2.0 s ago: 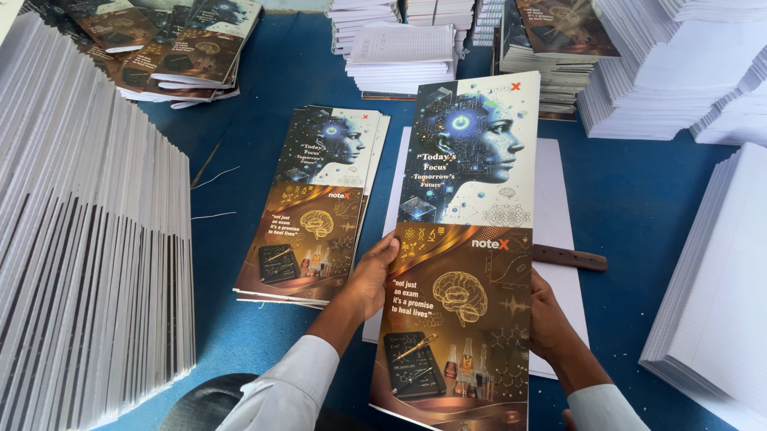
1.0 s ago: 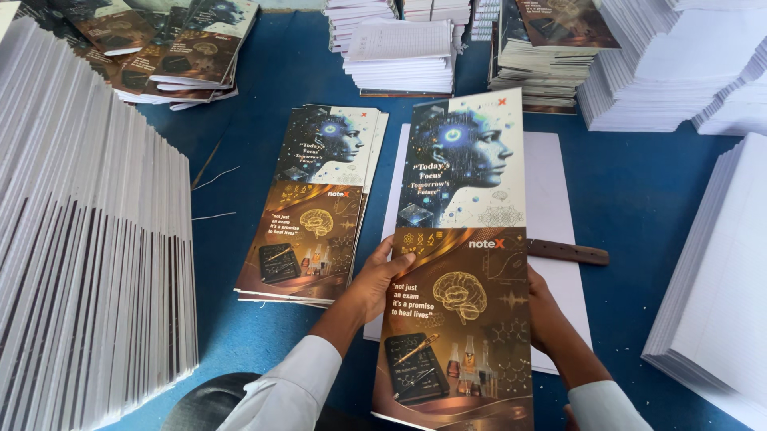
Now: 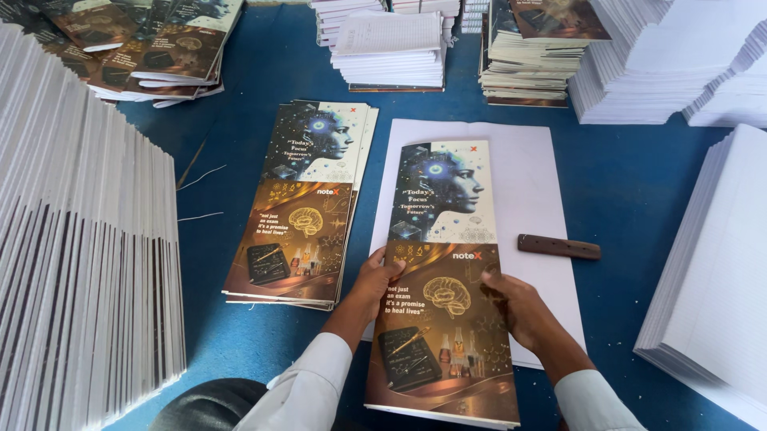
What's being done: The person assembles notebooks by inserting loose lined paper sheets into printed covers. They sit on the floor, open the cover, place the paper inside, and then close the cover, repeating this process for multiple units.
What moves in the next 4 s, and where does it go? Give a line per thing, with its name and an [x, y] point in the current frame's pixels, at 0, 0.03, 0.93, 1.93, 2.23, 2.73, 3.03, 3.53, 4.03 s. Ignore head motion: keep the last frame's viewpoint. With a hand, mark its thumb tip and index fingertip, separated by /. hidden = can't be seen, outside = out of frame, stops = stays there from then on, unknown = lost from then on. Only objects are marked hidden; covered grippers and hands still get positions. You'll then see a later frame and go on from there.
notebook with brown and blue printed cover: [443, 261] [443, 261] [447, 255] [432, 214] [390, 195] [208, 143] [5, 120] outside outside
left hand: [403, 262]/[399, 248] [404, 262]/[399, 248] [413, 295]/[414, 288] [381, 272]/[369, 241] [307, 285]/[309, 231] outside outside outside outside
right hand: [487, 273]/[477, 282] [483, 277]/[475, 285] [485, 285]/[481, 275] [528, 257]/[506, 255] [506, 270]/[492, 269] [483, 273]/[463, 278] [479, 274]/[461, 281] [482, 275]/[469, 278] [486, 279]/[474, 282]

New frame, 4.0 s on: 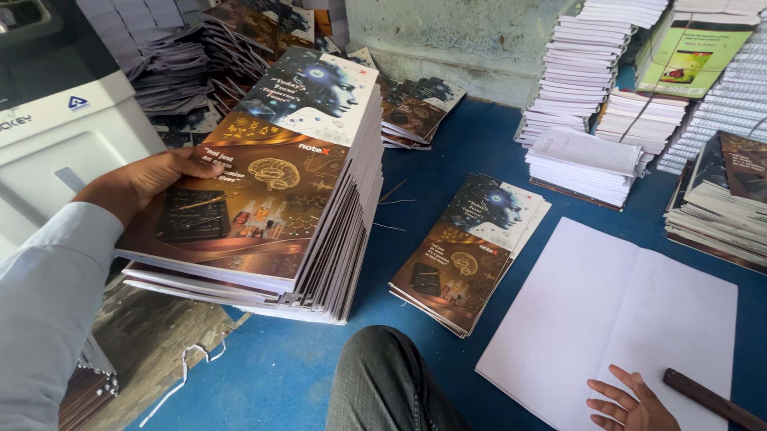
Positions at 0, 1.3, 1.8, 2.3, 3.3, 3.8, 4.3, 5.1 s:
notebook with brown and blue printed cover: [273, 153] [272, 160] [269, 162] [283, 154] [466, 142] stops
left hand: [220, 169]/[232, 163] [217, 177]/[209, 178] [212, 191]/[228, 168] [289, 148]/[291, 131] [517, 283]/[512, 276] [518, 327]/[510, 322] [506, 337]/[499, 336] [560, 343]/[540, 345]
right hand: [639, 373]/[618, 374] [613, 377]/[616, 381] [607, 373]/[617, 380] [604, 372]/[612, 378] [605, 377]/[614, 374] [597, 379]/[608, 376] [594, 382]/[608, 377] [557, 367]/[554, 371]

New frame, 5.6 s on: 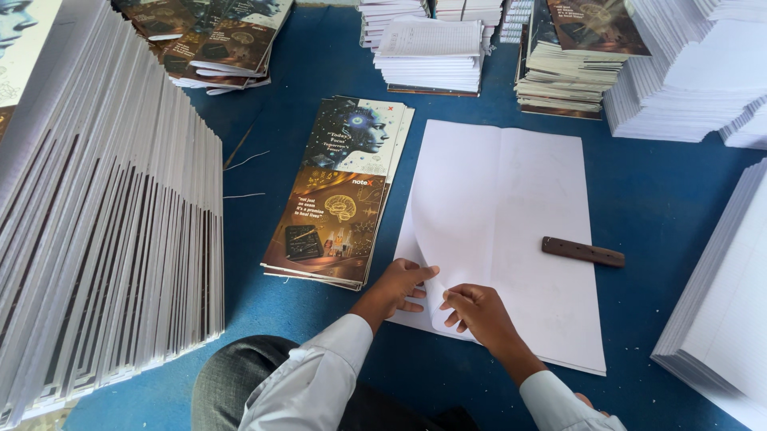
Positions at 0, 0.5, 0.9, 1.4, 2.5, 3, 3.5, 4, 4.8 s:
bundle of folded lined paper: [733, 299] [733, 299] [733, 299] [733, 299] [733, 299] outside outside outside outside
left hand: [438, 267]/[421, 271] [434, 264]/[418, 267] [413, 270]/[387, 240] [432, 269]/[421, 272] stops
right hand: [449, 294]/[444, 300] [449, 291]/[448, 299] [454, 292]/[457, 295] [448, 301]/[452, 280] [653, 273]/[680, 264] [690, 305]/[719, 313] [686, 311]/[703, 315] [765, 329]/[759, 342] outside

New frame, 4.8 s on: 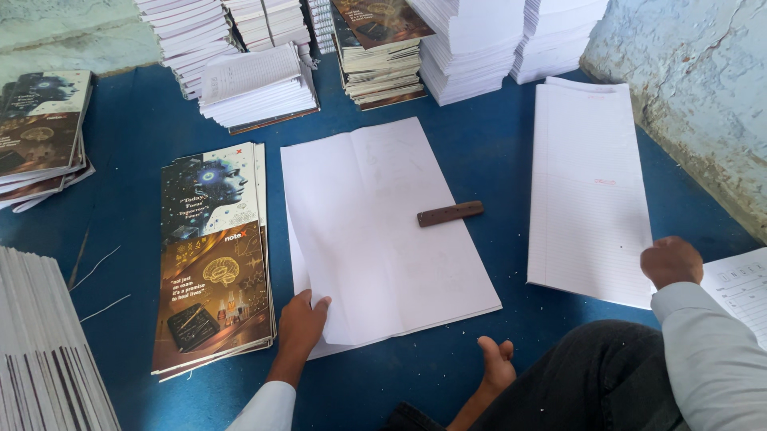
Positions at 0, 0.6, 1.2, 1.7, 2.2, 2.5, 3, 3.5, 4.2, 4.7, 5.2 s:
white index sheet: [378, 227] [379, 228] [379, 224] [379, 225] [378, 225] [376, 223] [364, 225] [361, 229] [346, 225] stops
bundle of folded lined paper: [587, 183] [577, 190] [573, 186] [569, 180] [559, 183] [531, 161] [421, 175] [380, 203] [370, 201] stops
left hand: [327, 298]/[319, 303] [325, 300]/[318, 303] [324, 300]/[316, 305] [322, 300]/[316, 302] [318, 301]/[312, 300] [312, 300]/[299, 290] [301, 299]/[286, 287] [285, 298]/[275, 285] [291, 284]/[289, 273] stops
right hand: [644, 245]/[656, 245] [592, 237]/[630, 260] [583, 216]/[637, 225] [591, 207]/[613, 219] [595, 192]/[597, 188] [572, 172]/[572, 162] [478, 172]/[478, 165] [433, 201]/[435, 191] [423, 208]/[426, 204] stops

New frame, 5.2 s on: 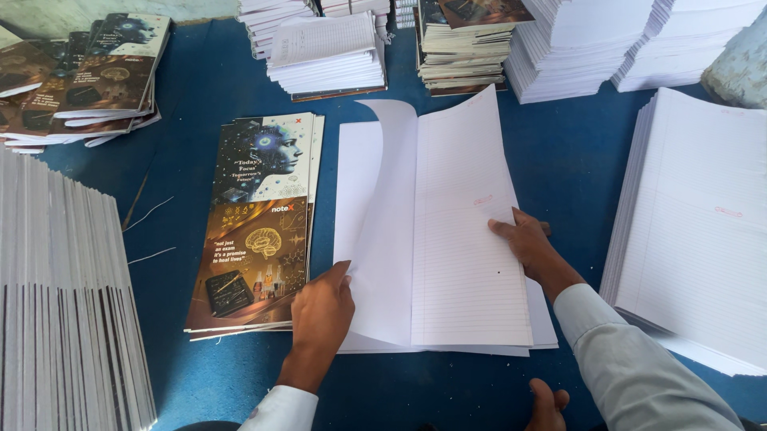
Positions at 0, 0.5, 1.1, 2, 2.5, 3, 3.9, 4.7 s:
white index sheet: [405, 225] [411, 225] [443, 223] [455, 223] [454, 227] [451, 227] [445, 231] [448, 225]
bundle of folded lined paper: [467, 221] [471, 225] [484, 212] [470, 229] [470, 233] [466, 234] [463, 235] [460, 231]
left hand: [347, 279]/[345, 262] [429, 274]/[430, 267] [489, 297]/[485, 291] [468, 310]/[468, 282] [392, 264]/[390, 262] [398, 261]/[407, 268] [413, 276]/[413, 275] [415, 272]/[414, 266]
right hand: [492, 222]/[494, 216] [487, 225]/[491, 221] [485, 229]/[479, 225] [479, 236]/[481, 233] [483, 239]/[483, 233] [476, 242]/[477, 237] [474, 243]/[474, 241] [502, 215]/[481, 234]

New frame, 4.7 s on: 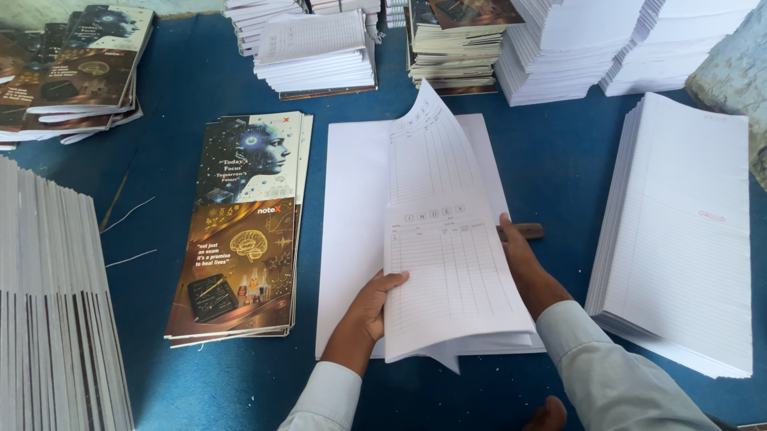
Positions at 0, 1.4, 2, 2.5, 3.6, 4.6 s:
white index sheet: [443, 227] [434, 239] [438, 243] [445, 235] [437, 238] [450, 247]
bundle of folded lined paper: [455, 233] [442, 244] [453, 236] [453, 240] [447, 242] [459, 246]
brown and blue printed cover: [243, 214] [243, 214] [243, 214] [245, 217] [255, 208] [381, 225]
left hand: [410, 276]/[408, 268] [401, 288]/[398, 280] [378, 264]/[390, 273] [295, 285]/[279, 275] [292, 254]/[293, 256] [398, 300]/[399, 297]
right hand: [498, 218]/[476, 236] [461, 256]/[461, 259] [472, 252]/[470, 245] [473, 256]/[468, 247] [466, 258]/[463, 245] [467, 260]/[464, 250]

